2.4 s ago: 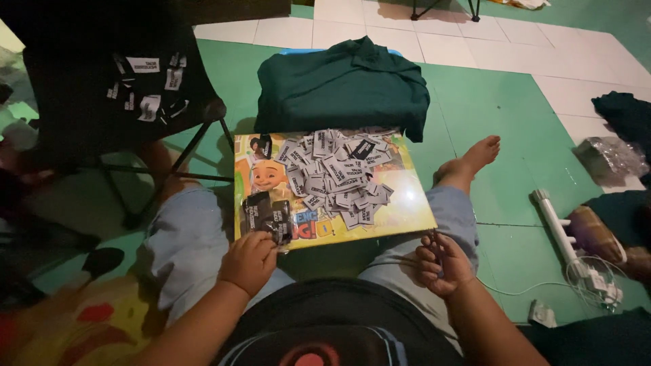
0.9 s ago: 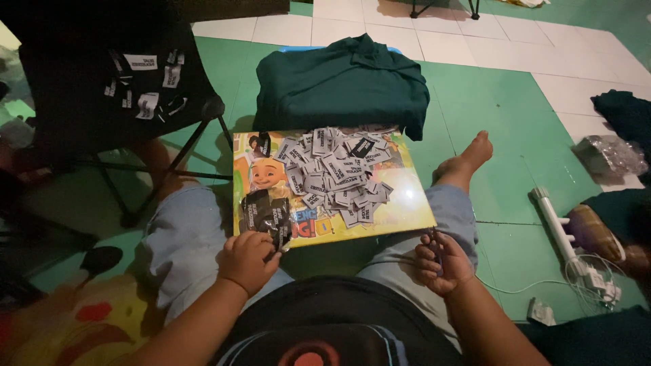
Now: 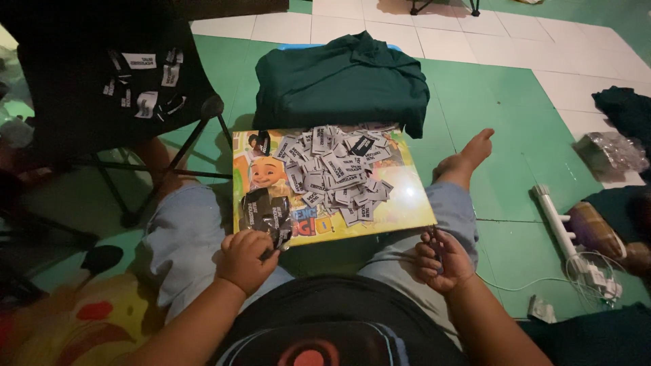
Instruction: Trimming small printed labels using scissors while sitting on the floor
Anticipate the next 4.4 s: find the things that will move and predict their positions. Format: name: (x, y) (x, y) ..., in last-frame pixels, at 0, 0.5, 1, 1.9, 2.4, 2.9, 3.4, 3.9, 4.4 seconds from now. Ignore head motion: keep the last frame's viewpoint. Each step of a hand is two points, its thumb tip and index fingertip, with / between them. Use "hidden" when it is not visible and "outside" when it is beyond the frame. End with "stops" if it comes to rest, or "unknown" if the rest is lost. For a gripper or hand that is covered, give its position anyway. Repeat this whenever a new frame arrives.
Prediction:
black and white printed label: hidden (254, 217) (337, 265) (330, 261) (335, 287) (333, 296) (324, 297) (331, 273) (334, 270)
black thread snips: (437, 247) (437, 245) (406, 252) (403, 256) (381, 264) (372, 276) (366, 281) (390, 257) (400, 257)
left hand: (278, 253)/(270, 252) (255, 220)/(253, 218) (328, 266)/(324, 264) (313, 261)/(314, 257) (331, 278)/(327, 269) (339, 277)/(339, 271) (325, 267)/(329, 264) (306, 254)/(309, 252) (304, 254)/(310, 252)
right hand: (440, 232)/(428, 237) (434, 234)/(431, 244) (411, 266)/(376, 255) (373, 268)/(379, 270) (361, 287)/(354, 266) (343, 295)/(354, 292) (339, 303)/(349, 296) (363, 271)/(368, 266) (372, 266)/(374, 261)

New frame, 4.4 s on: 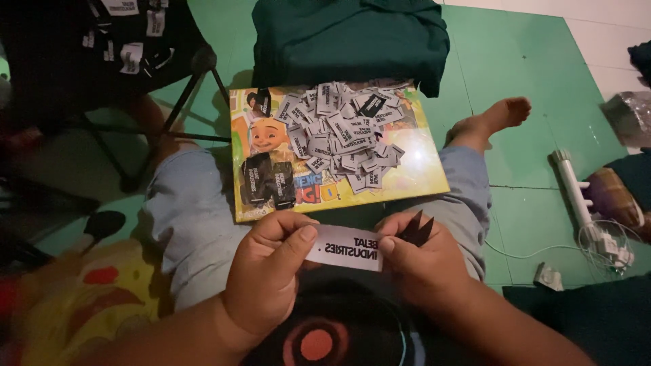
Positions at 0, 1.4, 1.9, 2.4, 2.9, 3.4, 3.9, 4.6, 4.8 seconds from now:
black and white printed label: (342, 247) (343, 252) (342, 254) (340, 251) (340, 252) (352, 289) (345, 261) (350, 265) (349, 254)
black thread snips: (415, 233) (417, 234) (415, 233) (409, 228) (403, 231) (393, 262) (390, 255) (406, 244) (415, 236)
left hand: (310, 231)/(316, 229) (307, 233)/(312, 233) (307, 235)/(310, 236) (304, 235)/(308, 228) (308, 242)/(311, 231) (352, 279)/(348, 261) (337, 250)/(339, 250) (346, 268)/(337, 263) (331, 253)/(327, 253)
right hand: (383, 243)/(386, 237) (387, 246)/(394, 243) (386, 249)/(391, 245) (383, 242)/(387, 245) (379, 245)/(377, 241) (363, 278)/(365, 275) (359, 268)/(364, 269) (378, 247)/(379, 256) (385, 237)/(387, 242)

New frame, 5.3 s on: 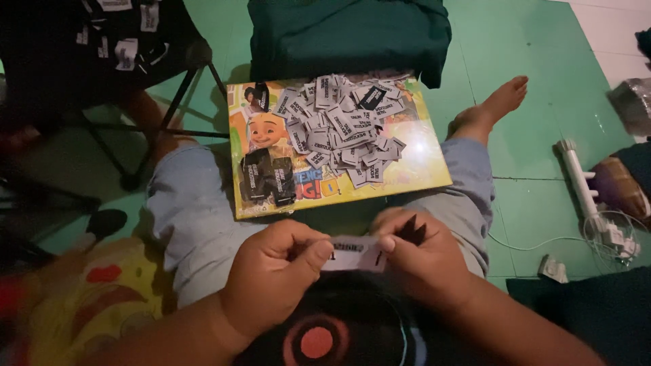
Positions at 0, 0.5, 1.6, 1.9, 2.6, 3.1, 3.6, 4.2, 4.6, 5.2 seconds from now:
black and white printed label: (349, 254) (347, 284) (330, 271) (328, 262) (337, 268) (339, 266) (342, 270) (314, 274) (340, 269) (334, 246)
black thread snips: (411, 233) (386, 265) (389, 265) (392, 259) (382, 272) (381, 273) (383, 272) (397, 252) (377, 263) (400, 235)
left hand: (328, 249)/(328, 249) (346, 277)/(344, 278) (310, 250)/(320, 248) (302, 236)/(314, 231) (329, 252)/(346, 253) (353, 283)/(348, 259) (333, 259)/(330, 262) (289, 226)/(298, 233) (333, 241)/(332, 239) (299, 227)/(306, 225)
right hand: (382, 242)/(382, 237) (357, 283)/(352, 268) (360, 273)/(363, 275) (361, 265)/(368, 264) (343, 286)/(346, 260) (355, 277)/(349, 264) (349, 273)/(357, 273) (369, 253)/(368, 249) (348, 293)/(341, 248) (370, 246)/(373, 254)

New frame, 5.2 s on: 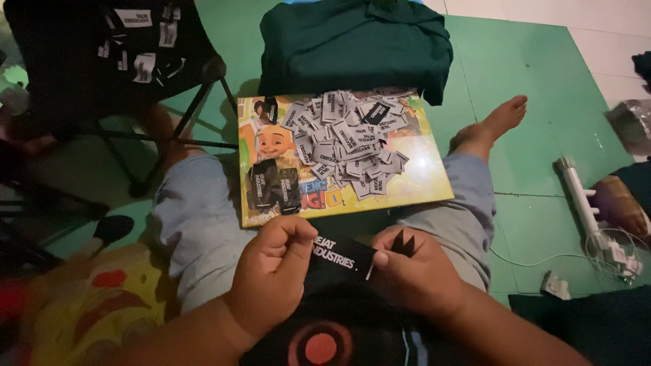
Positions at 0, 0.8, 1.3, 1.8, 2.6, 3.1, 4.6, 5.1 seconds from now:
black and white printed label: (339, 255) (349, 246) (341, 241) (342, 241) (344, 249) (341, 250) (346, 277) (359, 267)
black thread snips: (403, 246) (411, 234) (401, 234) (408, 234) (410, 239) (406, 244) (394, 254) (393, 251)
left hand: (306, 235)/(313, 233) (320, 252)/(325, 239) (316, 239)/(317, 238) (310, 239)/(312, 235) (309, 242)/(312, 241) (308, 241)/(310, 239) (339, 260)/(340, 261) (348, 274)/(345, 272)
right hand: (374, 256)/(376, 264) (387, 248)/(384, 237) (375, 240)/(380, 242) (382, 240)/(384, 246) (383, 246)/(387, 250) (377, 253)/(382, 258) (362, 261)/(364, 268) (370, 266)/(364, 251)

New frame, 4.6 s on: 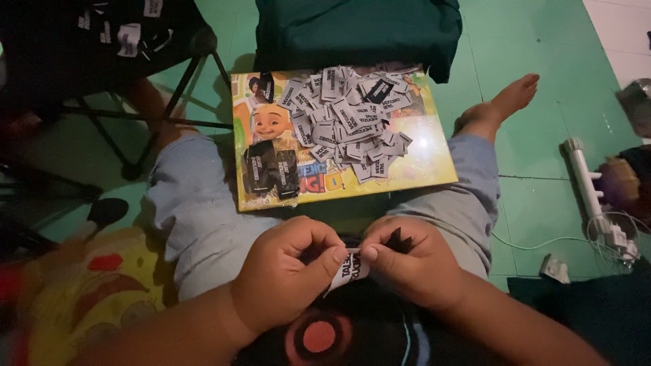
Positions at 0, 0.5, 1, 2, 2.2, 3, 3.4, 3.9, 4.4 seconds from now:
black and white printed label: (347, 267) (361, 256) (359, 262) (363, 242) (361, 241) (354, 240) (350, 237) stops
black thread snips: (399, 243) (396, 239) (398, 239) (422, 221) (420, 220) (414, 222) (412, 220) (411, 219) (395, 228)
left hand: (340, 250)/(341, 251) (349, 264)/(345, 262) (347, 259)/(342, 258) (330, 240)/(328, 245) (327, 238)/(327, 243) (321, 233)/(321, 240) (313, 226)/(315, 231) (312, 229)/(313, 234) (314, 233)/(319, 235)
right hand: (364, 250)/(366, 257) (373, 255)/(366, 238) (364, 242)/(366, 249) (388, 220)/(389, 218) (388, 220)/(388, 219) (383, 221)/(385, 221) (382, 219)/(382, 222) (379, 221)/(381, 225) (365, 240)/(366, 231)

